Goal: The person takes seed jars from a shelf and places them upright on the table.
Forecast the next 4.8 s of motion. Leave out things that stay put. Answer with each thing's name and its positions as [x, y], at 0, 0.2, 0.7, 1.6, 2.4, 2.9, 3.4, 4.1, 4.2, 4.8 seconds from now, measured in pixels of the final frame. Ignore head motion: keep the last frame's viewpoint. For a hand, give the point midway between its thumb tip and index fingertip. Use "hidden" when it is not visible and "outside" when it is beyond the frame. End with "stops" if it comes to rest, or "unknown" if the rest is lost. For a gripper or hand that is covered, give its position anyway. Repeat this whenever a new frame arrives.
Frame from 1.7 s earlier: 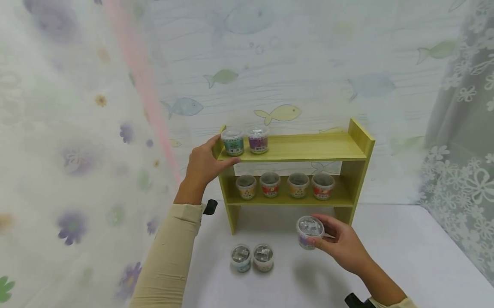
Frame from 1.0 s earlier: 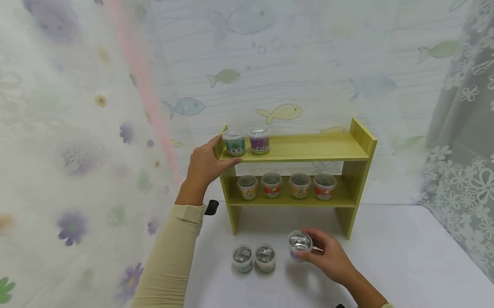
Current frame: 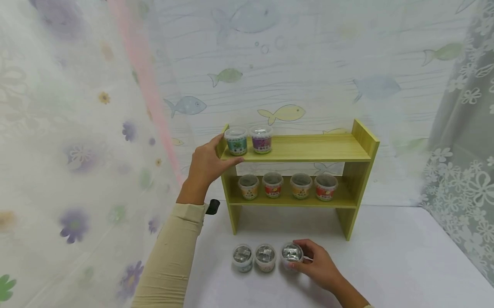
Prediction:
right hand: [288, 253] [287, 254] [287, 256] [289, 256] [290, 257] [291, 243] [287, 221] [281, 196] [280, 193] [276, 175]

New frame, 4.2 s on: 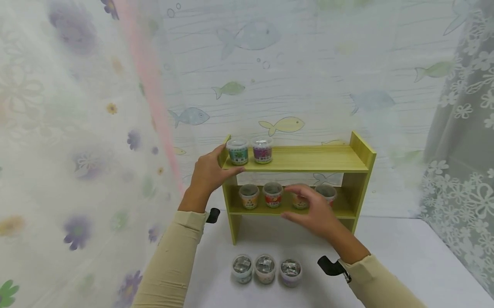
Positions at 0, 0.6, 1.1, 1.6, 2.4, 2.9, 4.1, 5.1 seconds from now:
purple-label seed jar: [262, 151] [262, 151] [262, 151] [262, 151] [263, 150] [265, 151] [269, 154] [272, 155]
right hand: [280, 201] [277, 183] [274, 166] [270, 149] [262, 143] [264, 142] [264, 145] [267, 147]

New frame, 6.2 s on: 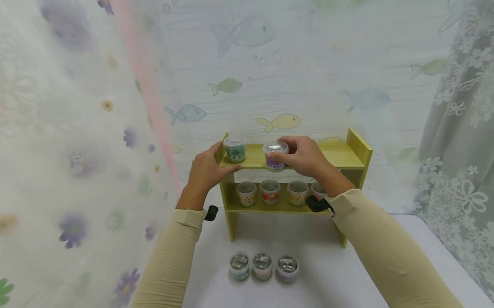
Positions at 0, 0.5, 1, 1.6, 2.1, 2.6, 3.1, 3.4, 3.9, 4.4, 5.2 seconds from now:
purple-label seed jar: [276, 157] [281, 158] [284, 165] [296, 193] [305, 209] [326, 243] [346, 275] [346, 282] [351, 290] [347, 299] [343, 299]
left hand: [229, 154] [229, 154] [230, 155] [229, 158] [229, 159] [229, 166] [230, 175] stops
right hand: [270, 149] [273, 152] [279, 160] [290, 185] [299, 203] [313, 233] [326, 258] [328, 266] [333, 275] [330, 285] [327, 287]

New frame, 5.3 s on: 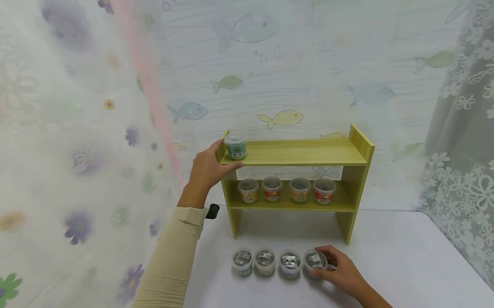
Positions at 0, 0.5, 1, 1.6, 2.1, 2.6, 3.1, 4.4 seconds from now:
green-label seed jar: [236, 147] [236, 147] [236, 147] [236, 147] [236, 147] [236, 147] [236, 147] [247, 148]
right hand: [311, 259] [310, 260] [309, 248] [294, 215] [275, 190] [260, 165] [251, 145] [247, 141]

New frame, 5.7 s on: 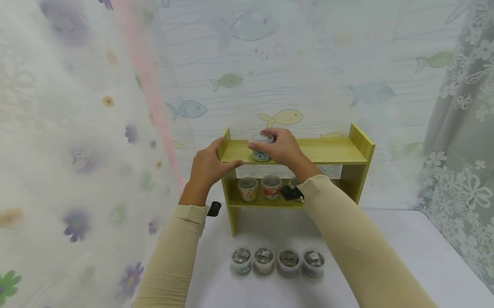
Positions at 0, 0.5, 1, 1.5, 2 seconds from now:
green-label seed jar: [261, 148] [269, 150] [278, 151] [292, 151] [302, 156]
right hand: [252, 138] [260, 140] [270, 141] [282, 141] [290, 147]

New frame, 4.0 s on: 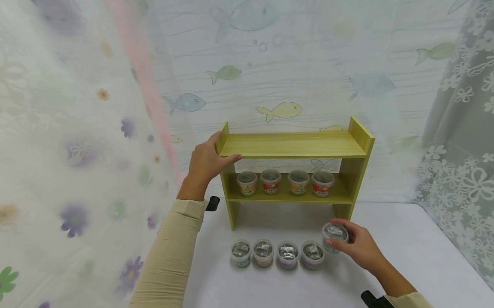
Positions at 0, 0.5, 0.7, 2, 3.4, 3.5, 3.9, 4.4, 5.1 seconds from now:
green-label seed jar: [335, 237] [340, 248] [339, 250] [337, 254] stops
right hand: [325, 229] [330, 240] [329, 242] [328, 246] [329, 189] [327, 186] [323, 178] [319, 175] [318, 176]

